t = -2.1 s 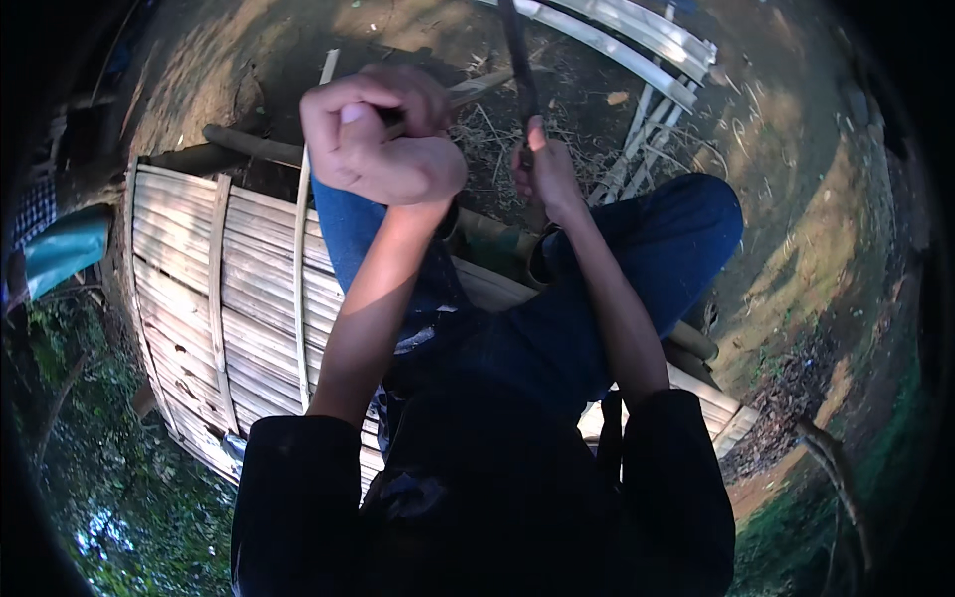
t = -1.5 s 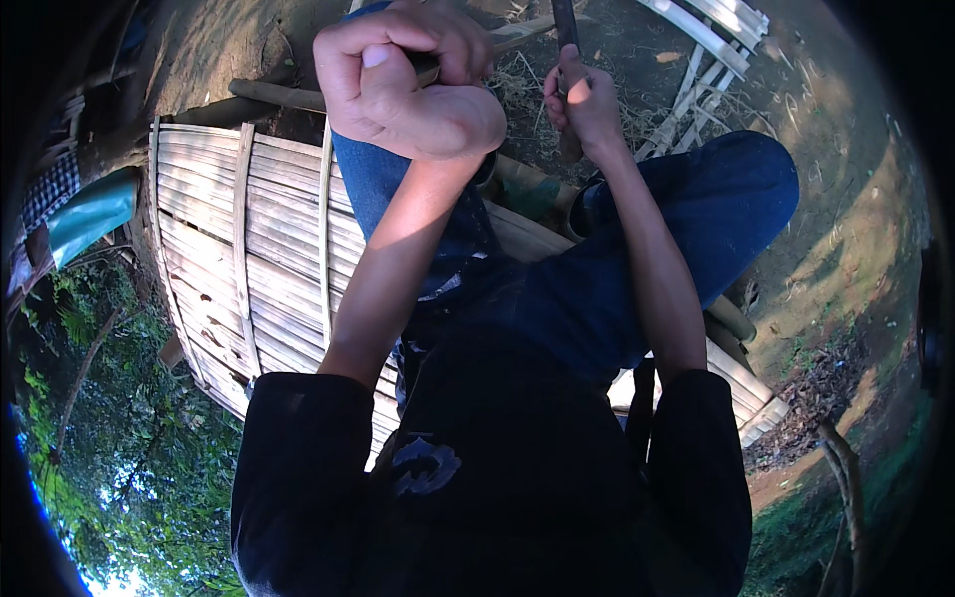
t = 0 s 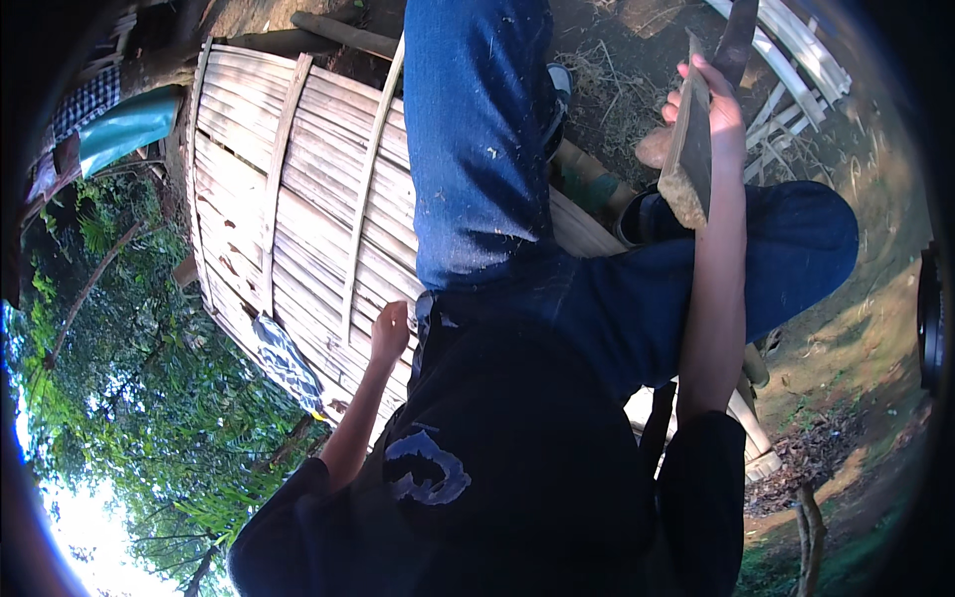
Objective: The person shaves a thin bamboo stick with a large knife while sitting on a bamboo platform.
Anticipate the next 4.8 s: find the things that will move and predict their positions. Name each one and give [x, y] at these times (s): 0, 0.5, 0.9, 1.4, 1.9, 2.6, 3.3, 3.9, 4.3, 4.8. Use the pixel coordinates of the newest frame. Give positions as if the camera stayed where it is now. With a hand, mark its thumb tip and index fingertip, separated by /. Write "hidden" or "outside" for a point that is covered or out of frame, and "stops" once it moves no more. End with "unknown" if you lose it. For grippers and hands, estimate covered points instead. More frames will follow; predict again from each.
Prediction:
large knife with wooden handle: [730, 63] [720, 66] [731, 65] [733, 62] [733, 55] [701, 27] outside outside [636, 3] [674, 43]
thin tapered bamboo stick: [689, 134] [681, 133] [679, 129] [655, 118] [658, 107] [728, 27] outside outside outside [668, 21]
left hand: [406, 301]/[410, 300] [457, 282]/[479, 236] [547, 81]/outside [537, 136]/[543, 85] [546, 264]/[565, 191] [628, 62]/[643, 74] outside unknown
right hand: [703, 65]/[685, 61] [690, 67]/[677, 71] [699, 64]/[693, 73] [692, 59]/[681, 70] [688, 59]/[674, 68] [665, 75]/[651, 104] [644, 91]/[613, 123] [659, 91]/[611, 111] [637, 54]/[608, 107] [660, 43]/[624, 92]

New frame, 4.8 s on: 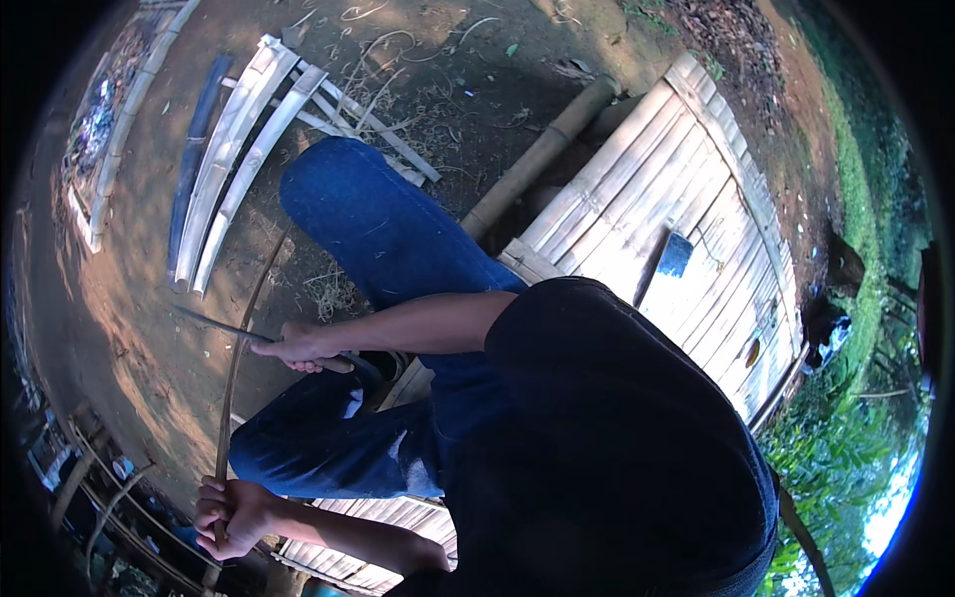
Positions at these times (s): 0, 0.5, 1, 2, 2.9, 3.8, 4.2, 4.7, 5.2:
large knife with wooden handle: [251, 336] [237, 333] [247, 310] [213, 379] [284, 309] [262, 370] [251, 369] [284, 329] [282, 328]
thin tapered bamboo stick: [230, 391] [215, 365] [223, 362] [226, 383] [229, 426] [219, 474] [210, 475] [204, 459] [229, 472]
left hand: [198, 538]/[219, 524] [161, 518]/[185, 510] [153, 517]/[131, 461] [123, 556]/[155, 527] outside/[212, 558] outside/[232, 565] [202, 594]/[213, 560] [177, 581]/[191, 551] outside/[237, 568]
right hand: [254, 348]/[297, 364] [238, 356]/[280, 371] [245, 334]/[286, 361] [255, 379]/[295, 394] [298, 323]/[334, 342] [307, 371]/[342, 378] [300, 383]/[336, 395] [304, 345]/[335, 368] [314, 369]/[337, 368]

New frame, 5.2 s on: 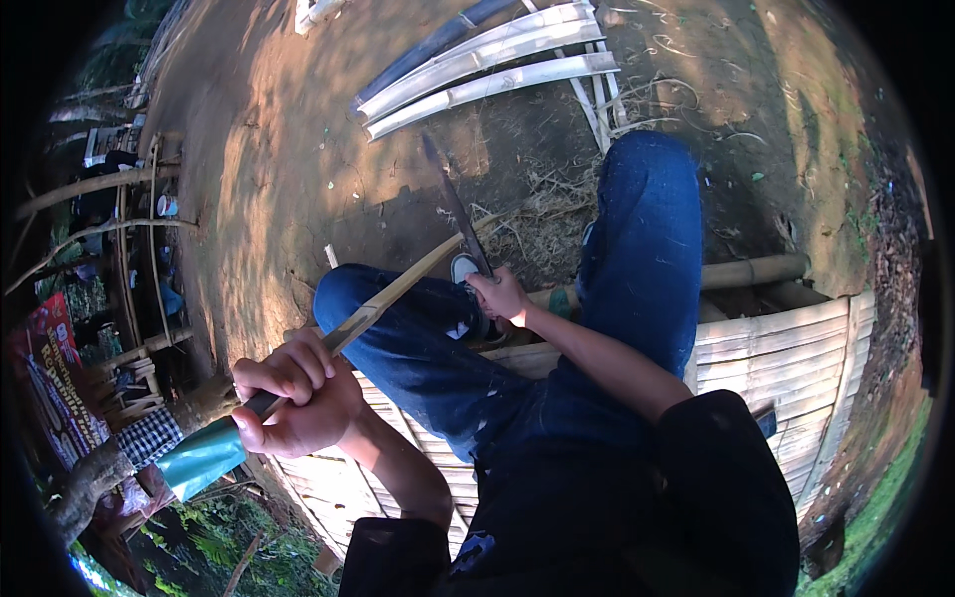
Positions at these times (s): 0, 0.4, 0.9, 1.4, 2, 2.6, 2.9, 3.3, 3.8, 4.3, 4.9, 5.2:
large knife with wooden handle: [466, 227] [398, 283] [430, 241] [471, 222] [469, 227] [466, 222] [440, 223] [472, 217] [469, 228] [439, 251] [430, 251] [471, 242]
thin tapered bamboo stick: [379, 303] [366, 318] [376, 310] [376, 309] [376, 312] [371, 323] [370, 328] [367, 335] [349, 356] [336, 330] [307, 319] [309, 322]
left hand: [228, 420]/[280, 397] [223, 427]/[271, 405] [219, 423]/[276, 399] [219, 423]/[279, 394] [236, 436]/[279, 403] [253, 444]/[278, 398] [272, 455]/[304, 404] [272, 454]/[306, 403] [236, 449]/[311, 408] [218, 408]/[274, 373] [211, 375]/[285, 333] [231, 389]/[305, 331]
right hand: [462, 282]/[481, 298] [455, 310]/[464, 299] [462, 303]/[475, 305] [471, 285]/[484, 291] [472, 289]/[485, 293] [469, 289]/[486, 293] [457, 283]/[480, 284] [480, 285]/[491, 286] [482, 295]/[495, 295] [469, 320]/[484, 316] [449, 337]/[466, 339] [474, 318]/[488, 319]

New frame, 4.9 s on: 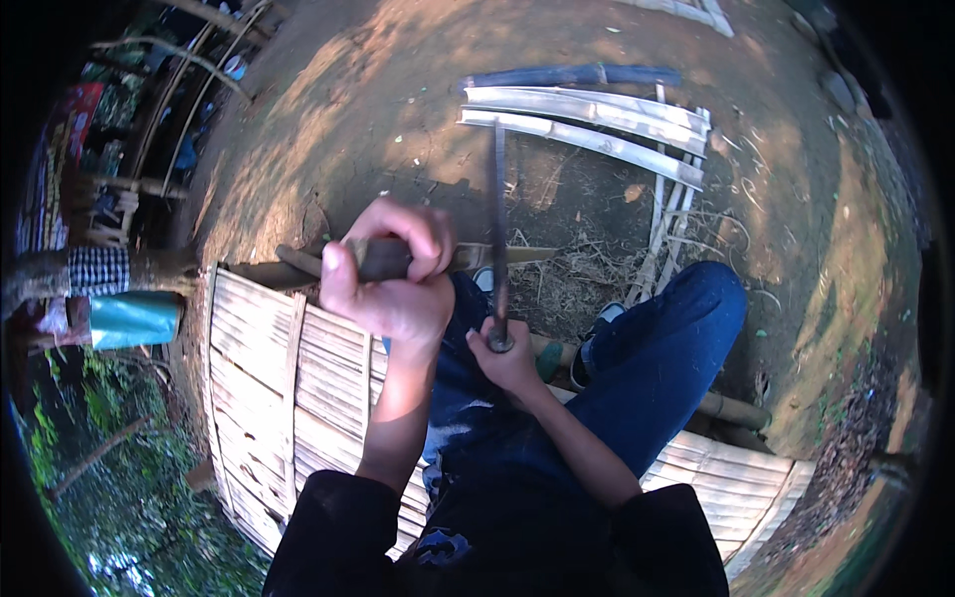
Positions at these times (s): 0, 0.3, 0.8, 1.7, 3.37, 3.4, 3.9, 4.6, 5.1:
large knife with wooden handle: [500, 254] [537, 266] [626, 186] [560, 194] [481, 258] [491, 255] [487, 258] [504, 265] [523, 284]
thin tapered bamboo stick: [460, 255] [471, 260] [545, 341] [520, 382] [491, 272] [489, 269] [538, 292] [508, 250] [516, 271]
left hand: [304, 244]/[410, 252] [328, 273]/[439, 263] [551, 362]/[579, 305] [510, 414]/[543, 348] [327, 326]/[338, 263] [318, 314]/[331, 259] [345, 322]/[361, 267] [318, 214]/[285, 184] [310, 242]/[328, 219]
right hand: [475, 336]/[489, 346] [503, 331]/[516, 339] [551, 305]/[576, 282] [529, 321]/[541, 293] [501, 340]/[494, 371] [505, 335]/[496, 369] [496, 333]/[485, 359] [494, 311]/[481, 350] [509, 309]/[493, 351]

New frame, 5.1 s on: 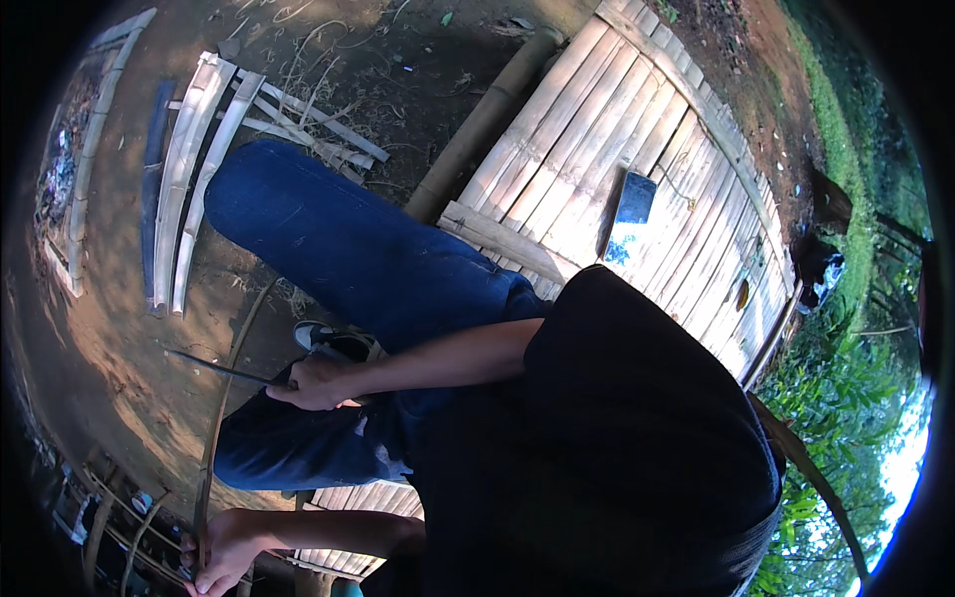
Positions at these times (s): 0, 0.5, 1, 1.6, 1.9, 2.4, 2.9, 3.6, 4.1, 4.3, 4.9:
large knife with wooden handle: [251, 378] [234, 380] [254, 340] [256, 338] [217, 386] [223, 382] [231, 383] [236, 369] [244, 380] [262, 335] [284, 308]
thin tapered bamboo stick: [218, 418] [201, 459] [197, 474] [203, 445] [196, 429] [199, 430] [202, 460] [203, 461] [224, 442] [221, 446] [219, 448]
left hand: [191, 586]/[179, 576] [202, 592]/[192, 582] [205, 591]/[194, 584] [192, 587]/[181, 582] [174, 574]/[165, 570] [175, 569]/[167, 567] [180, 571]/[173, 572] [198, 571]/[195, 582] [203, 539]/[214, 514] [209, 540]/[224, 511] [223, 542]/[249, 497]
right hand: [271, 397]/[314, 408] [273, 390]/[316, 401] [277, 361]/[314, 376] [270, 360]/[311, 375] [262, 392]/[296, 388] [259, 392]/[287, 389] [276, 393]/[299, 384] [288, 386]/[295, 371] [298, 391]/[307, 376] [307, 362]/[318, 360] [313, 353]/[321, 349]

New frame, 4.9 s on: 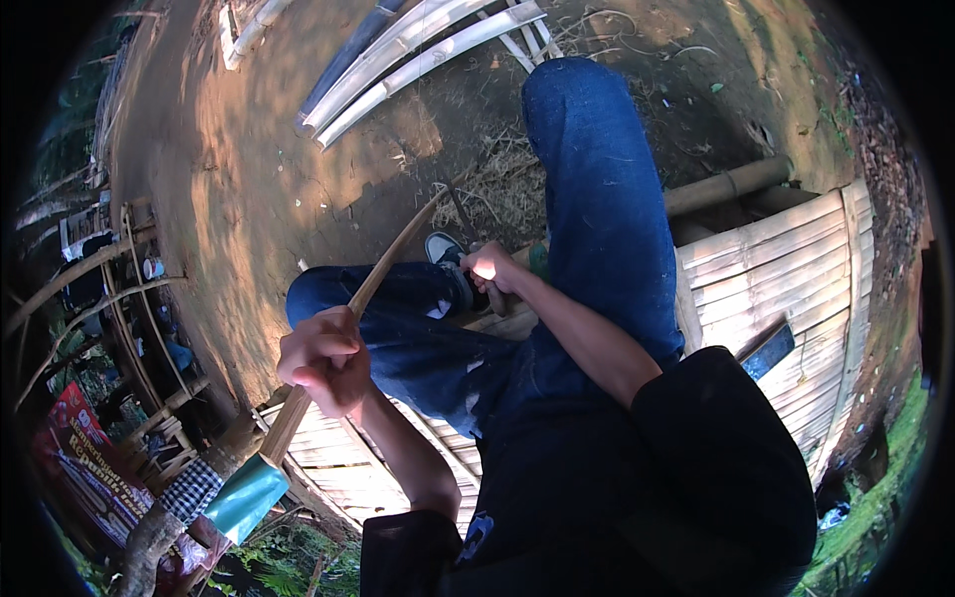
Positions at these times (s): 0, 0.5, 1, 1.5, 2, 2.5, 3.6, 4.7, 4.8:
large knife with wooden handle: [460, 212] [450, 215] [434, 217] [402, 223] [395, 216] [437, 216] [306, 257] [292, 264] [278, 260]
thin tapered bamboo stick: [364, 291] [350, 296] [348, 299] [351, 316] [339, 309] [334, 305] [290, 286] [299, 289] [307, 292]
left hand: [289, 387]/[348, 358] [268, 385]/[334, 357] [276, 395]/[334, 363] [315, 435]/[353, 363] [276, 392]/[344, 344] [257, 375]/[314, 346] [243, 329]/[230, 315] [271, 321]/[257, 314] [281, 323]/[264, 316]
right hand: [455, 268]/[466, 270] [452, 268]/[462, 273] [459, 267]/[472, 269] [448, 263]/[461, 260] [444, 269]/[455, 265] [458, 260]/[472, 259] [377, 302]/[401, 331] [368, 328]/[409, 351] [364, 313]/[401, 330]

